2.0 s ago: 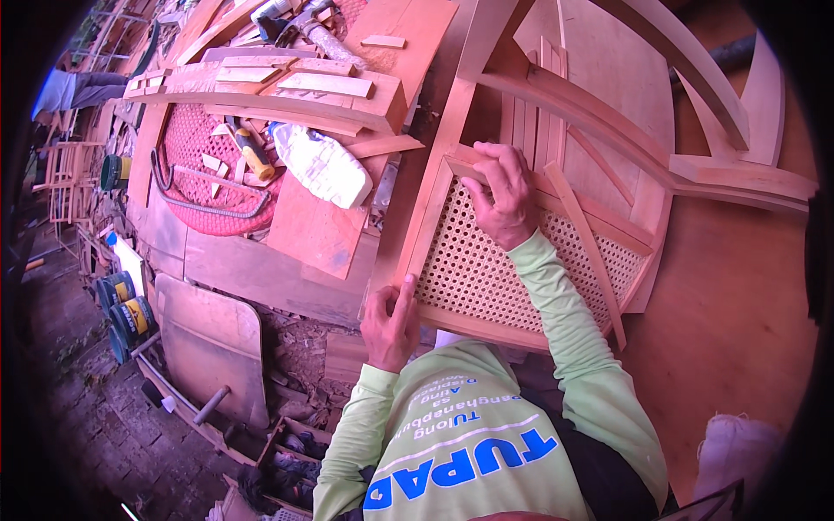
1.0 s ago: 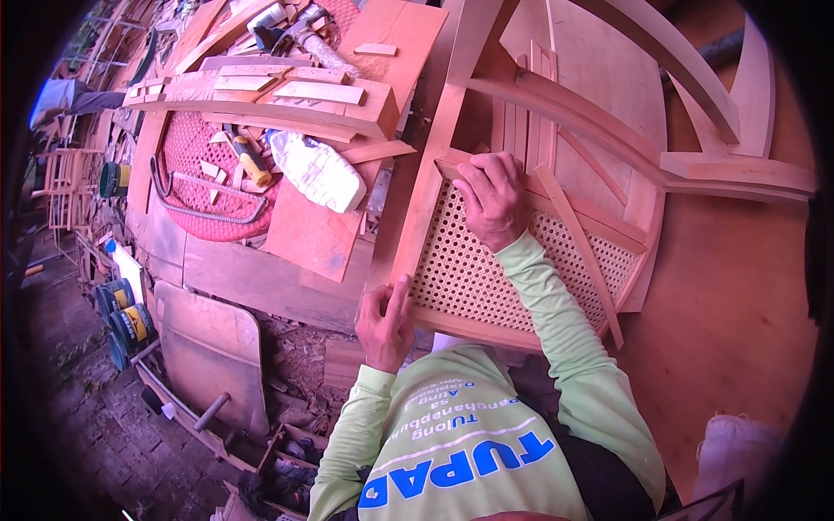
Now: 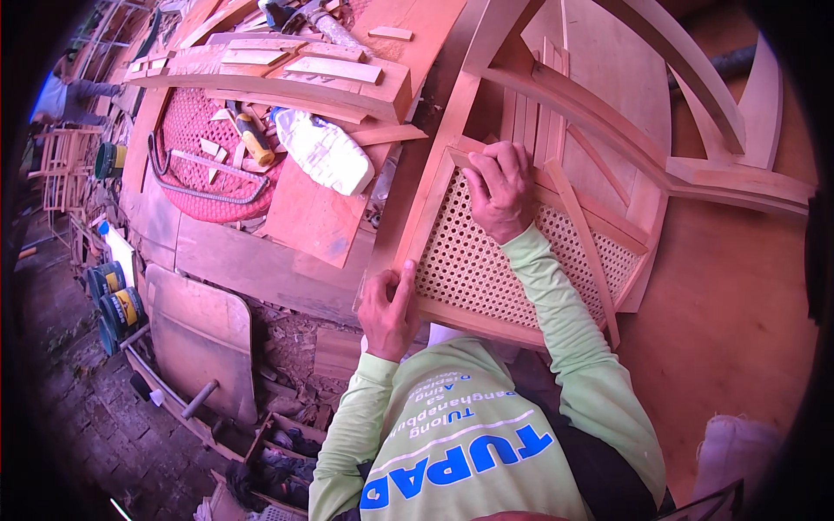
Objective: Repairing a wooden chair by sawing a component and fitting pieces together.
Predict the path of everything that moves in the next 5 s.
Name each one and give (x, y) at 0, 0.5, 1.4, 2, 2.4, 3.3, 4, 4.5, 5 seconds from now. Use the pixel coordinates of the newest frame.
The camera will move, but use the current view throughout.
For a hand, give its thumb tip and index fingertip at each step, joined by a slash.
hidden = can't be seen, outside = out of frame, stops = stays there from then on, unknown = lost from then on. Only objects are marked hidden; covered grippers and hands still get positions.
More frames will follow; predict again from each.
long thin wooden strip: (413, 251) (401, 255) (398, 298) (398, 305) (400, 309) (402, 303) stops
yellow pencil: hidden hidden hidden hidden (350, 325) (391, 321) stops
left hand: (406, 289)/(412, 260) (408, 290)/(409, 260) (234, 113)/(231, 117) (243, 230)/(232, 208) (363, 324)/(357, 300) (396, 317)/(393, 303) stops
right hand: (469, 170)/(473, 157) (424, 259)/(411, 245) (434, 247)/(417, 238) (437, 244)/(421, 234) (441, 242)/(422, 231) stops

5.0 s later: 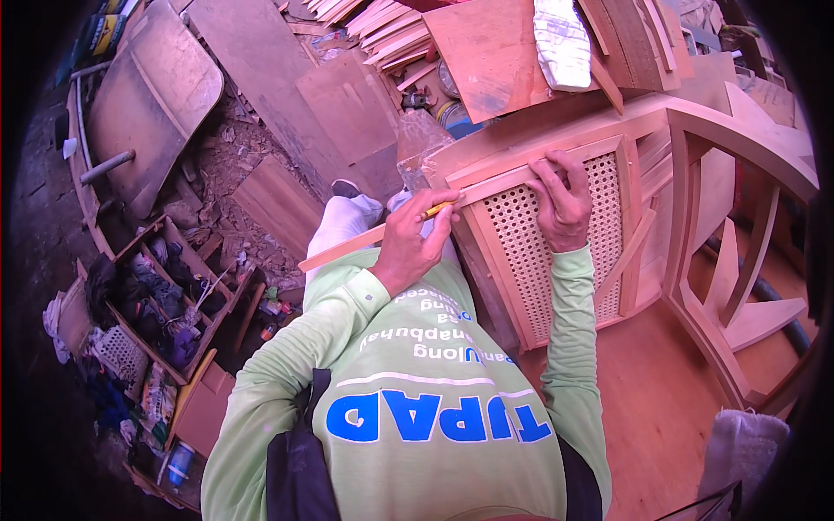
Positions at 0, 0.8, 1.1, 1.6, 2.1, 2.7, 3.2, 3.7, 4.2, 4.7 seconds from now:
long thin wooden strip: (463, 197) (436, 195) (427, 192) (433, 135) (526, 131) (523, 137) (558, 170) stops
shorter wooden strip with angled end: (627, 255) (627, 255) (627, 255) (627, 255) (627, 255) (597, 288) (644, 386) (547, 298) (556, 281) (556, 275)
yellow pencil: (437, 210) (421, 186) (414, 196) hidden hidden hidden (534, 256) (468, 199) (450, 148) (446, 143)
left hand: (445, 208)/(455, 194) (424, 210)/(424, 188) (408, 210)/(409, 190) (408, 138)/(438, 120) (497, 122)/(531, 130) (498, 99)/(526, 110) (538, 279)/(562, 244) (497, 215)/(487, 211) (478, 164)/(480, 145) (473, 147)/(476, 139)
right hand: (535, 179)/(535, 160) (534, 175)/(529, 157) (530, 176)/(528, 161) (517, 220)/(528, 206) (544, 248)/(564, 245) (597, 256)/(617, 252) (667, 414)/(671, 405) (554, 319)/(556, 325) (533, 224)/(556, 218) (529, 218)/(550, 209)

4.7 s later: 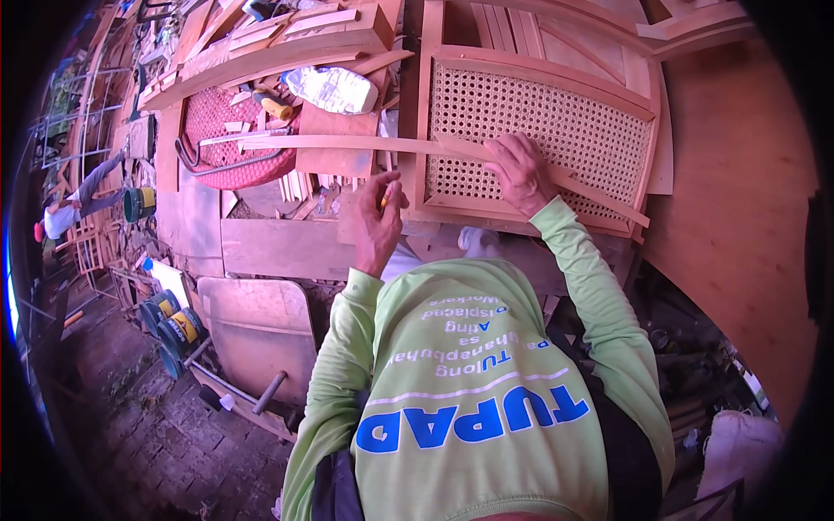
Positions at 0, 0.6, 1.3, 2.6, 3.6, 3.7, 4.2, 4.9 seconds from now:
long thin wooden strip: (410, 146) (410, 145) (393, 147) (401, 145) (385, 144) (376, 145) (356, 150) (371, 146)
shorter wooden strip with angled end: (547, 172) (541, 166) (531, 167) (507, 132) (482, 131) (470, 130) (419, 136) (453, 125)
yellow pencil: (386, 199) (395, 168) (373, 169) hidden hidden (436, 122) (334, 171) (331, 171)
left hand: (397, 184)/(399, 176) (410, 147)/(422, 158) (391, 147)/(405, 162) (480, 142)/(476, 122) (492, 131)/(489, 122) (434, 145)/(434, 129) (340, 172)/(335, 161) (339, 166)/(335, 154)
right hand: (492, 164)/(489, 144) (493, 167)/(490, 147) (482, 171)/(474, 147) (425, 162)/(423, 142) (429, 148)/(421, 136) (430, 147)/(420, 136) stops

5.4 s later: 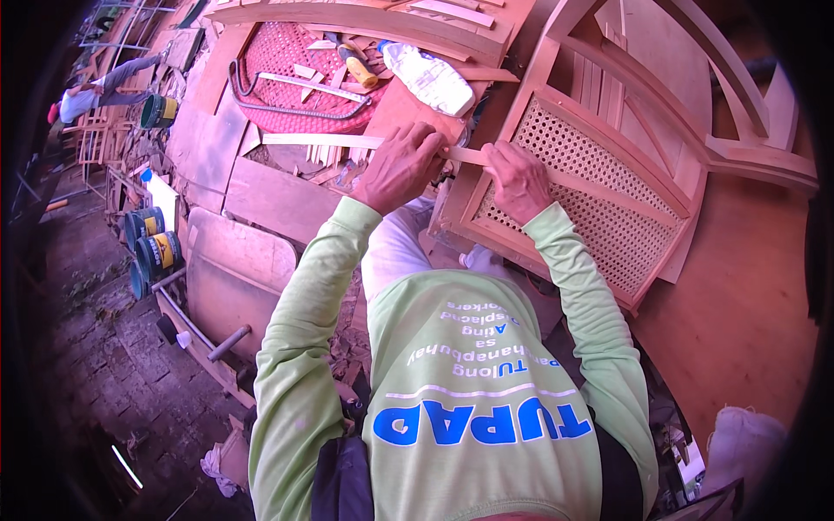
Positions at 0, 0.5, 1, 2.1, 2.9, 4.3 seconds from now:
shorter wooden strip with angled end: (563, 178) (565, 179) (563, 177) (566, 178) (569, 178) (593, 187)
yellow pencil: (440, 150) (441, 151) hidden (415, 158) (460, 203) (546, 250)
left hand: (441, 164)/(442, 145) (442, 161)/(443, 145) (427, 151)/(427, 136) (422, 156)/(422, 144) (454, 202)/(458, 193) (397, 162)/(408, 135)
right hand: (491, 168)/(487, 148) (491, 168)/(489, 152) (486, 168)/(485, 149) (485, 165)/(486, 148) (486, 165)/(486, 149) (541, 177)/(539, 151)

